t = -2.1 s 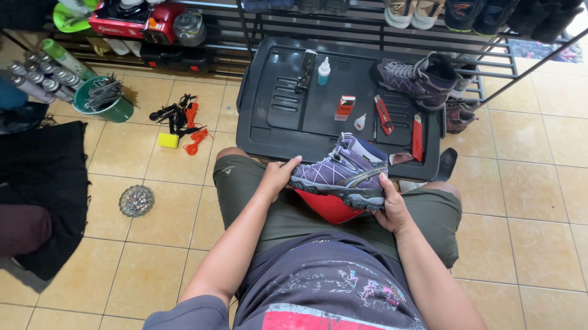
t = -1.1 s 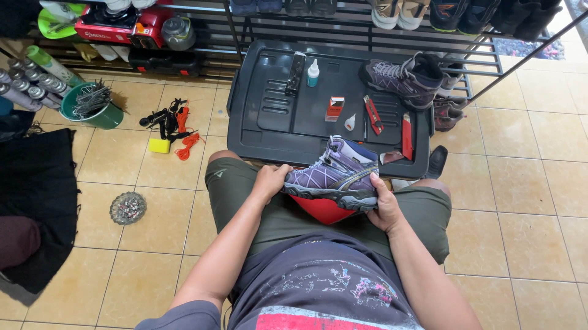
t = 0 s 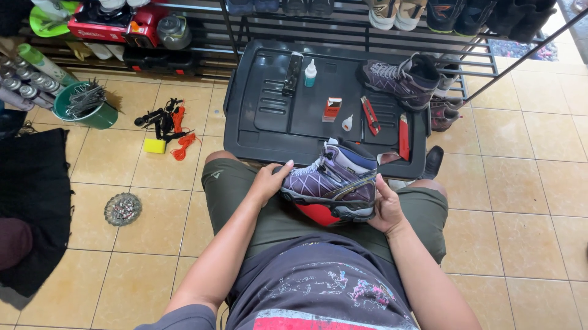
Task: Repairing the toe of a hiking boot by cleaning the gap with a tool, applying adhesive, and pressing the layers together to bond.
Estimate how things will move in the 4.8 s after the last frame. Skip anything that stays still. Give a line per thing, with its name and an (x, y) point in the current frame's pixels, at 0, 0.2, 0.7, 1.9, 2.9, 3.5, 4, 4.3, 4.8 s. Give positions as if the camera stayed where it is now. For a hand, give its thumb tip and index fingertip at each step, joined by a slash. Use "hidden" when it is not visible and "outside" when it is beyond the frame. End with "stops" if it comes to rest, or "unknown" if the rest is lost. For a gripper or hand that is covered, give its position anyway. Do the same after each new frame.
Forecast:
purple hiking boot: (333, 182) (332, 184) (328, 183) (338, 172) (343, 174) (360, 180) (362, 181) (347, 199) (347, 201)
left hand: (296, 163)/(286, 168) (296, 169)/(284, 167) (290, 169)/(280, 156) (269, 160)/(273, 149) (274, 170)/(279, 150) (300, 184)/(293, 156) (293, 174)/(286, 143) (283, 160)/(272, 146) (285, 164)/(278, 150)
right hand: (379, 170)/(352, 173) (375, 175)/(353, 175) (374, 183)/(353, 178) (399, 162)/(359, 157) (406, 167)/(362, 159) (398, 172)/(357, 164) (401, 192)/(364, 182) (400, 195)/(362, 185) (401, 204)/(363, 191)

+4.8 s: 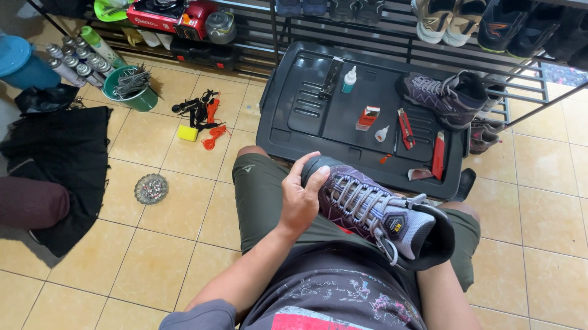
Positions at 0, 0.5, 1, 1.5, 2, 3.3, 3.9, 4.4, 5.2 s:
purple hiking boot: (379, 215) (382, 210) (380, 214) (375, 213) (374, 212) (299, 205) (305, 201) (330, 213) (322, 220)
small white glue bottle: (381, 135) (381, 135) (381, 135) (381, 135) (381, 135) (381, 135) (406, 131) (457, 179) (433, 179)
left hand: (325, 169)/(318, 154) (327, 167)/(320, 155) (328, 169)/(320, 155) (333, 170)/(319, 150) (330, 172)/(311, 161) (331, 152)/(341, 151) (341, 161)/(360, 155) (392, 191)/(406, 175) (386, 184)/(396, 169)
right hand: (433, 225)/(393, 206) (431, 230)/(392, 208) (431, 236)/(391, 211) (429, 242)/(390, 213) (427, 241)/(387, 207) (378, 146)/(394, 135) (399, 135)/(411, 138) (453, 192)/(458, 174) (432, 192)/(439, 179)

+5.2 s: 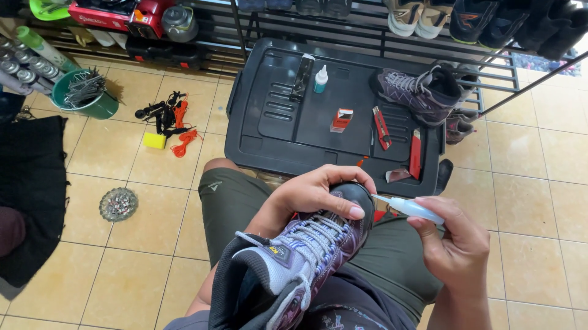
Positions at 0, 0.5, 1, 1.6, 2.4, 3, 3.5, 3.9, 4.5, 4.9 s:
purple hiking boot: (292, 261) (295, 262) (295, 263) (296, 263) (292, 265) (290, 261) (285, 262) (282, 261) (267, 251) (253, 233)
small white glue bottle: (413, 209) (409, 210) (401, 213) (398, 214) (439, 217) (444, 208) (446, 205) (433, 194) (409, 145) (378, 133)
left hand: (361, 216)/(372, 196) (362, 218)/(372, 198) (362, 218)/(373, 200) (363, 220)/(373, 202) (362, 219)/(370, 203) (359, 216)/(367, 198) (355, 216)/(363, 198) (350, 213)/(360, 189) (319, 194)/(324, 173) (294, 184)/(297, 164)
right hand: (413, 217)/(419, 203) (412, 217)/(418, 205) (410, 219)/(414, 207) (413, 221)/(412, 211) (439, 223)/(450, 211) (449, 218)/(447, 202) (450, 216)/(453, 202) (431, 207)/(435, 183) (403, 153)/(411, 144) (372, 140)/(381, 133)

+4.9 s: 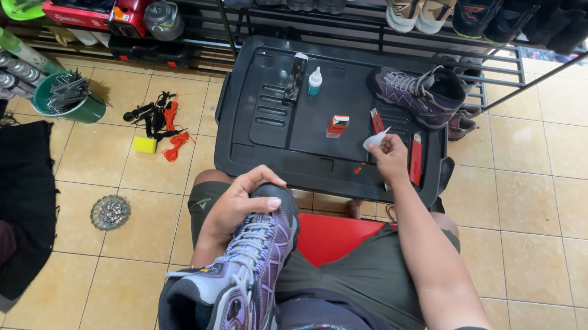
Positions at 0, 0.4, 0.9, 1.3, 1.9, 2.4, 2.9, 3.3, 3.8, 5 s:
purple hiking boot: (237, 266) (236, 243) (271, 224) (278, 246) (271, 253) (273, 253) (275, 256) (277, 256) stops
small white glue bottle: (375, 140) (360, 144) stops
reddish-brown sandpaper piece: (395, 182) (395, 182) (389, 183) (377, 184) (320, 188) (299, 192) (292, 207) (296, 209) (304, 208) (302, 198)
left hand: (282, 209)/(286, 185) (271, 191)/(273, 169) (295, 179)/(295, 152) (316, 199)/(317, 170) (314, 203)/(315, 174) (316, 203)/(316, 172) (314, 207)/(312, 165) (317, 202)/(314, 174) (322, 205)/(319, 176) (321, 207)/(326, 161)
right hand: (369, 145)/(378, 138) (356, 150)/(364, 144) (387, 180)/(383, 171) (396, 176)/(396, 174) (333, 175)/(326, 176) (323, 177)/(314, 180) (320, 179)/(310, 182) (322, 179)/(313, 183) (327, 179)/(317, 181) (326, 185)/(316, 180)

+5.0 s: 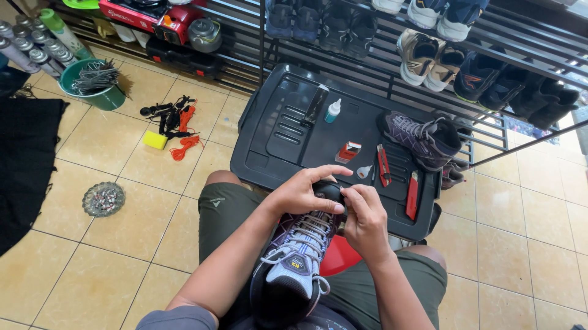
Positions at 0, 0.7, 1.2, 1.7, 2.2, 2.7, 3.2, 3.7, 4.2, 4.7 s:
left hand: (341, 215)/(350, 176) (343, 211)/(348, 186) stops
right hand: (348, 196)/(341, 190) (349, 196)/(340, 191) (349, 196)/(340, 191) (349, 195)/(339, 189) (349, 195)/(340, 189) (353, 191)/(343, 188) (358, 187)/(349, 184) (350, 190)/(339, 189) stops

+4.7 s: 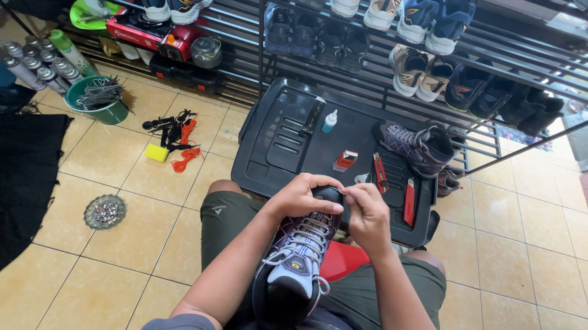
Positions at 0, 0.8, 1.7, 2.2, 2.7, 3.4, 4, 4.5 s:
purple hiking boot: (298, 256) (296, 254) (296, 256) (295, 255) (295, 254) (292, 241) (281, 239) (321, 222)
reddish-brown sandpaper piece: (345, 199) (340, 198) (357, 193) (350, 197) (339, 194) (393, 227) (383, 210) (387, 214)
left hand: (343, 211)/(344, 190) (341, 211)/(342, 193) (341, 212)/(344, 190) (341, 214)/(343, 193) (338, 211)/(340, 191) (323, 184)/(327, 180) (299, 175)/(302, 172) (274, 178)/(278, 186)
right hand: (351, 192)/(342, 190) (343, 197)/(336, 192) (364, 195)/(356, 190) (365, 198)/(352, 196) (345, 195)/(334, 193) (399, 219)/(408, 210) (376, 222)/(388, 207) (331, 254)/(345, 221)

